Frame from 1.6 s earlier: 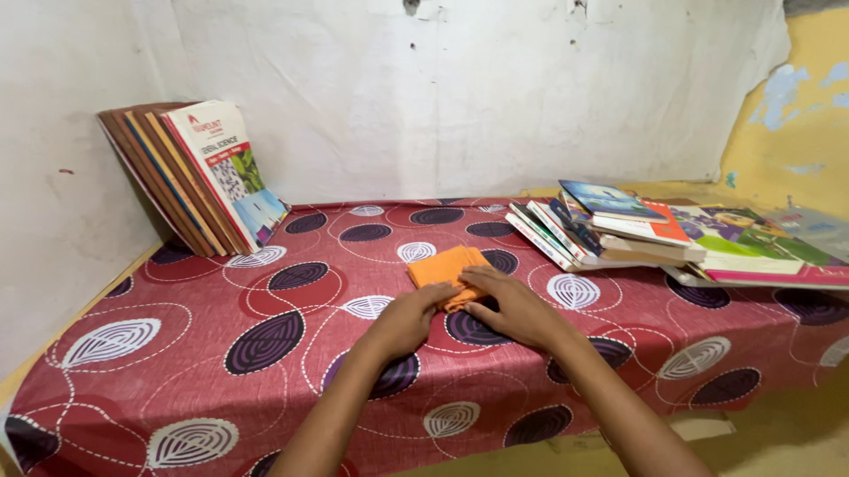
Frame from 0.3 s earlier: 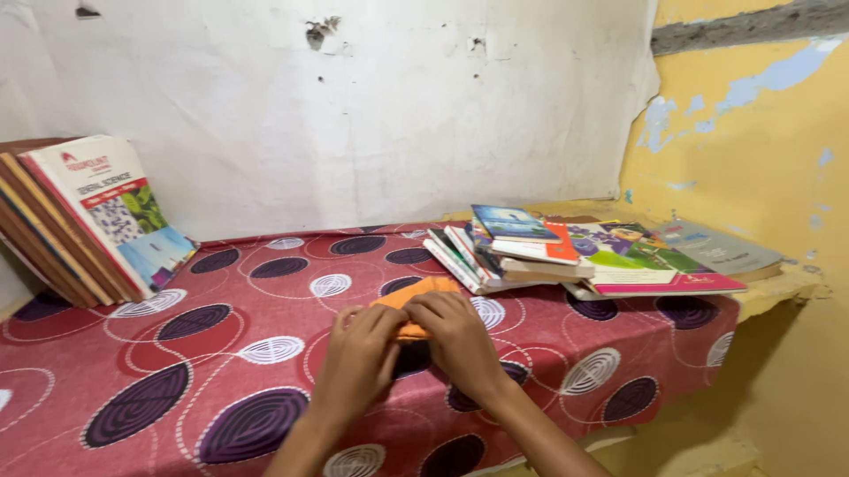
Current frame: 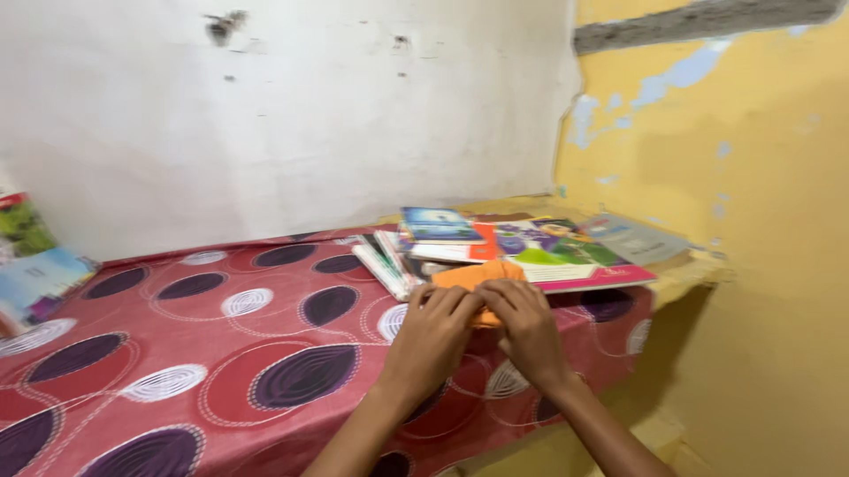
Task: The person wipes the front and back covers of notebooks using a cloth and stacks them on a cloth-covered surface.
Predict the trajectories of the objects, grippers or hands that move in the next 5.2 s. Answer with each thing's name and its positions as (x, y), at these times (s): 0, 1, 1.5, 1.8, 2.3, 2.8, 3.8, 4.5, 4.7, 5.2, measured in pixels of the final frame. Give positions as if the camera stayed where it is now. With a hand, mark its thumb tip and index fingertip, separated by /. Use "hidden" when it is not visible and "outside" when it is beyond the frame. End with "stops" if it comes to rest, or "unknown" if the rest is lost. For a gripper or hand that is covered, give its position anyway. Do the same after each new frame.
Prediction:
orange cloth: (478, 284) (556, 254) (559, 261) (562, 271) (569, 276) (606, 335) outside outside outside hidden
purple and pink biology notebook: (557, 252) (557, 252) (554, 243) (554, 248) (559, 252) (586, 299) (575, 468) outside outside outside
left hand: (466, 324)/(478, 298) (565, 293)/(530, 243) (556, 306)/(531, 260) (549, 313)/(541, 266) (539, 285)/(515, 255) (507, 325)/(508, 315) outside outside outside outside
right hand: (504, 321)/(481, 289) (571, 270)/(566, 248) (569, 304)/(563, 251) (591, 298)/(573, 263) (602, 302)/(575, 267) (650, 380)/(614, 328) outside unknown

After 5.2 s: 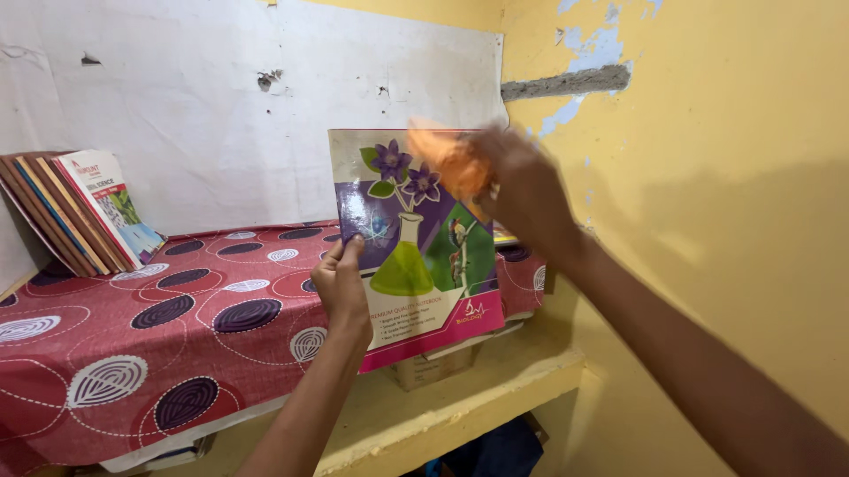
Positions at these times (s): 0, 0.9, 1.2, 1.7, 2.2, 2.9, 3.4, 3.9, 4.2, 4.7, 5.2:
orange cloth: (452, 163) (396, 140) (429, 351) (408, 299) (362, 180) (387, 336) (384, 298) (414, 261) (444, 145) (455, 148) (443, 233)
purple and pink biology notebook: (418, 245) (446, 270) (405, 242) (405, 243) (424, 253) (409, 251) (413, 252) (405, 264) (401, 265) (389, 255) (385, 243)
left hand: (359, 240)/(370, 237) (380, 262)/(390, 256) (338, 244)/(353, 239) (344, 241)/(357, 240) (359, 239)/(374, 236) (340, 253)/(350, 248) (344, 253)/(353, 250) (331, 262)/(344, 257) (327, 263)/(337, 265) (312, 253)/(320, 253) (315, 241)/(324, 237)
right hand: (471, 181)/(465, 146) (418, 166)/(393, 118) (461, 320)/(408, 318) (443, 307)/(401, 291) (396, 197)/(355, 169) (430, 329)/(383, 324) (435, 296)/(381, 289) (457, 261)/(399, 244) (472, 168)/(439, 135) (483, 166)/(458, 144) (466, 234)/(437, 219)

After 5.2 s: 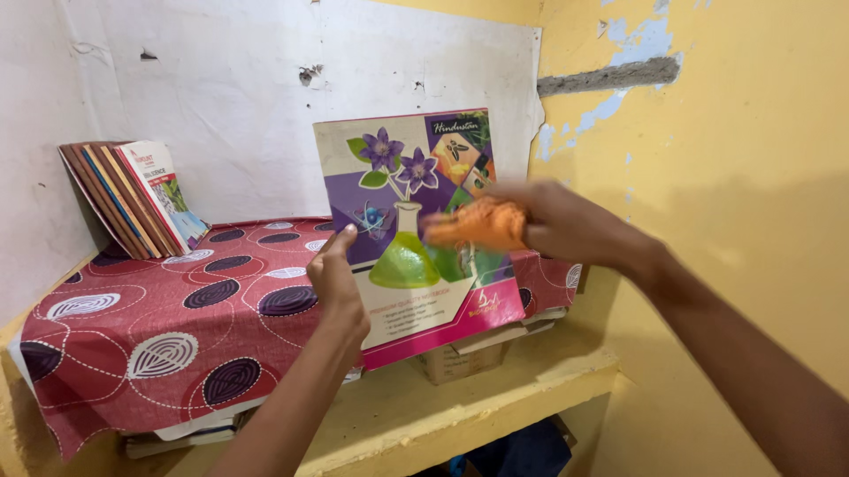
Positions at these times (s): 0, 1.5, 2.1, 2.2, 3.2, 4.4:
orange cloth: (480, 225) (507, 294) (560, 318) (561, 309) (567, 292) (505, 319)
purple and pink biology notebook: (419, 235) (430, 224) (464, 276) (463, 275) (496, 226) (472, 265)
left hand: (351, 231)/(359, 228) (357, 220)/(358, 220) (386, 251)/(397, 250) (384, 259)/(395, 257) (549, 249)/(482, 242) (424, 261)/(419, 266)
right hand: (503, 227)/(474, 211) (542, 297)/(508, 278) (546, 303)/(535, 297) (543, 304)/(516, 310) (560, 318)/(578, 285) (546, 299)/(502, 294)

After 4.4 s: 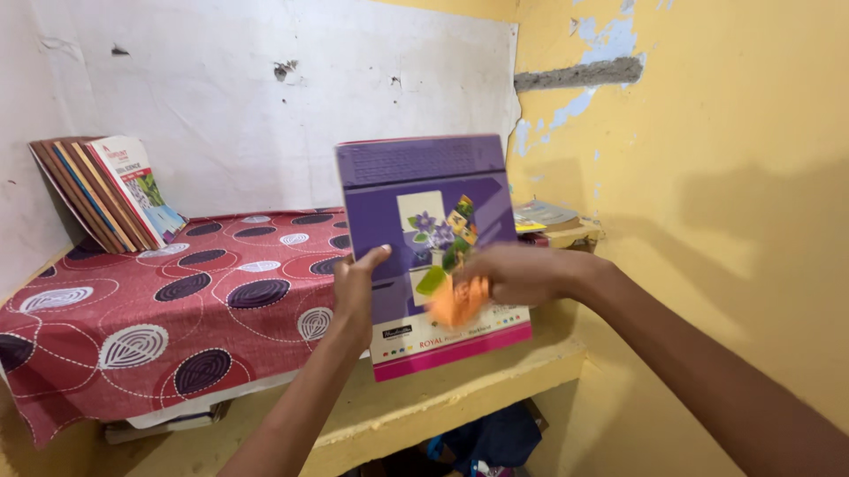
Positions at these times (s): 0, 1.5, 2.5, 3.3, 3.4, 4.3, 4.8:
orange cloth: (458, 301) (434, 59) (415, 220) (524, 79) (508, 203) (512, 241) (589, 225)
purple and pink biology notebook: (432, 252) (416, 243) (427, 236) (436, 216) (439, 214) (477, 201) (472, 206)
left hand: (387, 248)/(385, 254) (356, 244)/(373, 263) (371, 226)/(390, 242) (361, 211)/(366, 217) (366, 209)/(375, 216) (414, 183)/(433, 193) (400, 188)/(403, 205)
right hand: (494, 282)/(456, 278) (456, 87)/(432, 49) (445, 218)/(414, 202) (554, 101)/(506, 70) (549, 208)/(497, 198) (551, 279)/(520, 237) (600, 260)/(593, 226)

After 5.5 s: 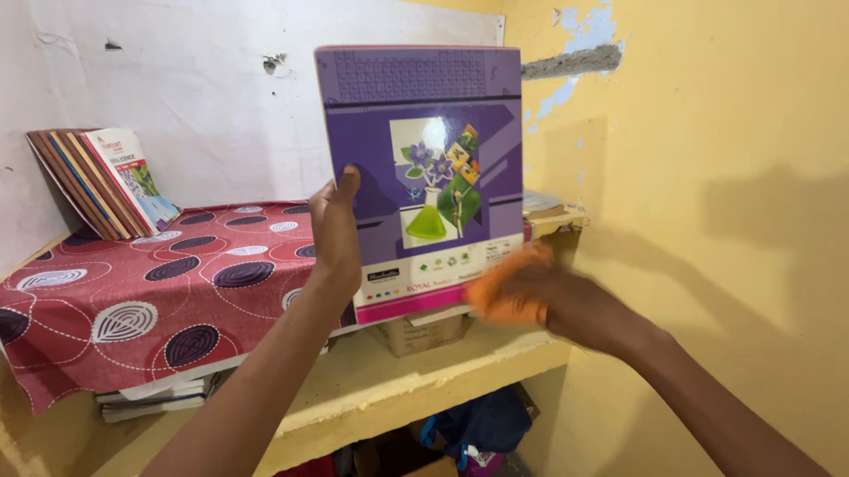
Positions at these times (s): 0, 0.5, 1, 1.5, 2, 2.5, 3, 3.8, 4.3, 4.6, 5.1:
orange cloth: (505, 290) (502, 241) (501, 202) (428, 115) (447, 212) (507, 267) (523, 320) (440, 300) (464, 318) (463, 314) (451, 278)
purple and pink biology notebook: (427, 183) (436, 184) (436, 198) (440, 222) (435, 229) (432, 229) (402, 201) (382, 188) (358, 194) (366, 203) (367, 167)
left hand: (352, 164)/(359, 196) (361, 166)/(367, 193) (366, 181)/(383, 197) (364, 204)/(359, 218) (363, 206)/(374, 214) (360, 210)/(382, 222) (332, 184)/(350, 211) (308, 170)/(328, 192) (284, 176)/(288, 209) (289, 173)/(296, 200) (319, 176)/(300, 182)
right hand: (552, 311)/(502, 284) (540, 269)/(516, 232) (524, 241)/(516, 189) (478, 135)/(469, 89) (498, 200)/(462, 176) (539, 227)/(483, 214) (528, 277)/(480, 269) (477, 297)/(431, 279) (494, 320)/(463, 300) (474, 282)/(465, 276) (424, 217)/(427, 212)

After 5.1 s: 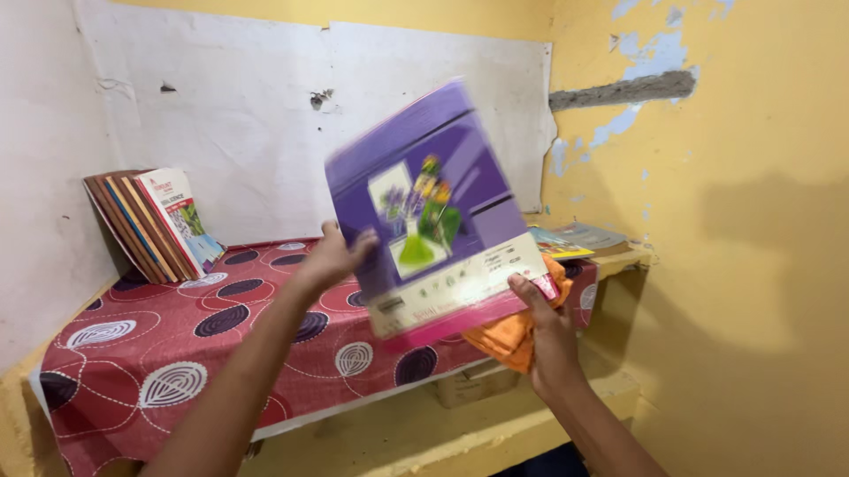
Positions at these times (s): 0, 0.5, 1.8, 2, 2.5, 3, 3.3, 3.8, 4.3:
orange cloth: (515, 331) (370, 332) (357, 252) (335, 280) (331, 300) (331, 300) (331, 300) hidden hidden
purple and pink biology notebook: (435, 219) (366, 230) (316, 187) (291, 176) (271, 214) (253, 200) (241, 212) (225, 219) (204, 218)
left hand: (379, 229)/(354, 232) (315, 216)/(331, 217) (283, 186)/(291, 186) (260, 183)/(266, 183) (236, 213)/(242, 213) (230, 222)/(217, 218) (240, 274)/(236, 269) (234, 262)/(227, 258) (216, 266)/(208, 255)
right hand: (512, 282)/(510, 273) (365, 349)/(344, 325) (379, 241)/(368, 228) (356, 276)/(349, 256) (328, 244)/(331, 212) (308, 217)/(300, 215) (294, 223)/(288, 223) (269, 230)/(264, 221) (249, 244)/(244, 222)

